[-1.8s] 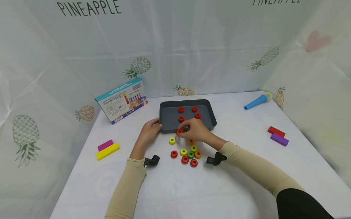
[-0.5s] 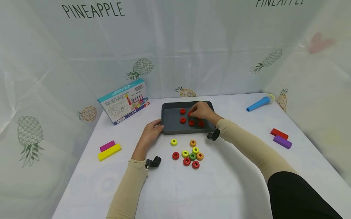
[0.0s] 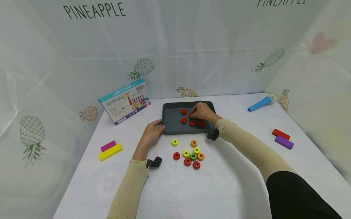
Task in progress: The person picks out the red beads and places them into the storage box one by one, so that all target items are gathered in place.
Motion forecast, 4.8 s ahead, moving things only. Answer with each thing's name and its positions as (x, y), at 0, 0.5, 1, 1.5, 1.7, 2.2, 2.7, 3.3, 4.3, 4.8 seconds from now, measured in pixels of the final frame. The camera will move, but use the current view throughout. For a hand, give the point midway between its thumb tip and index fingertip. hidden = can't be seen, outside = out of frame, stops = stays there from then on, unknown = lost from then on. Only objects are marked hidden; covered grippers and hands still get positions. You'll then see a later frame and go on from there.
red ring bead: (177, 156) (177, 156) (177, 156) (177, 156) (177, 156) (177, 156) (177, 156) (176, 155) (178, 138) (178, 131)
right hand: (192, 116) (192, 111) (191, 115) (181, 135) (179, 144) (177, 155) (176, 159) (176, 158) (178, 141) (178, 133)

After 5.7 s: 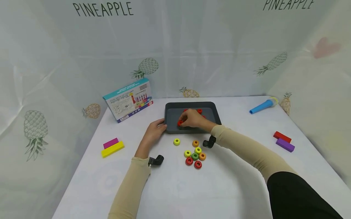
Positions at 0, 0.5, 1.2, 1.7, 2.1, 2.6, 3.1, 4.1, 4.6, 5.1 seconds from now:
red ring bead: (189, 161) (189, 161) (189, 161) (189, 161) (189, 161) (190, 162) (191, 161) (187, 146) (184, 133) (182, 121)
right hand: (181, 124) (180, 126) (182, 124) (186, 135) (187, 150) (190, 162) (190, 164) (187, 149) (184, 134) (183, 123)

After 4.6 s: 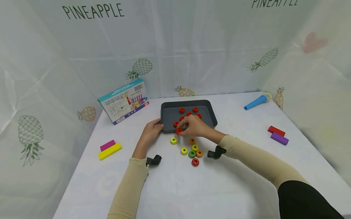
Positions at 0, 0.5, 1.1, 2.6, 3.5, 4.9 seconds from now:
red ring bead: (179, 131) (177, 120) (173, 116) stops
right hand: (179, 133) (178, 122) (174, 115) (175, 116) (183, 126) (196, 165)

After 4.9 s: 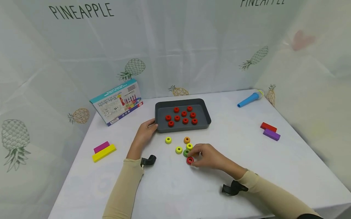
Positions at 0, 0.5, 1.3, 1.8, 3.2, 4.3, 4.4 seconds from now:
red ring bead: (190, 161) (190, 161) (187, 155) (182, 144) (171, 116) (167, 110) (167, 110)
right hand: (190, 163) (190, 165) (187, 158) (182, 147) (170, 117) (166, 109) (166, 109)

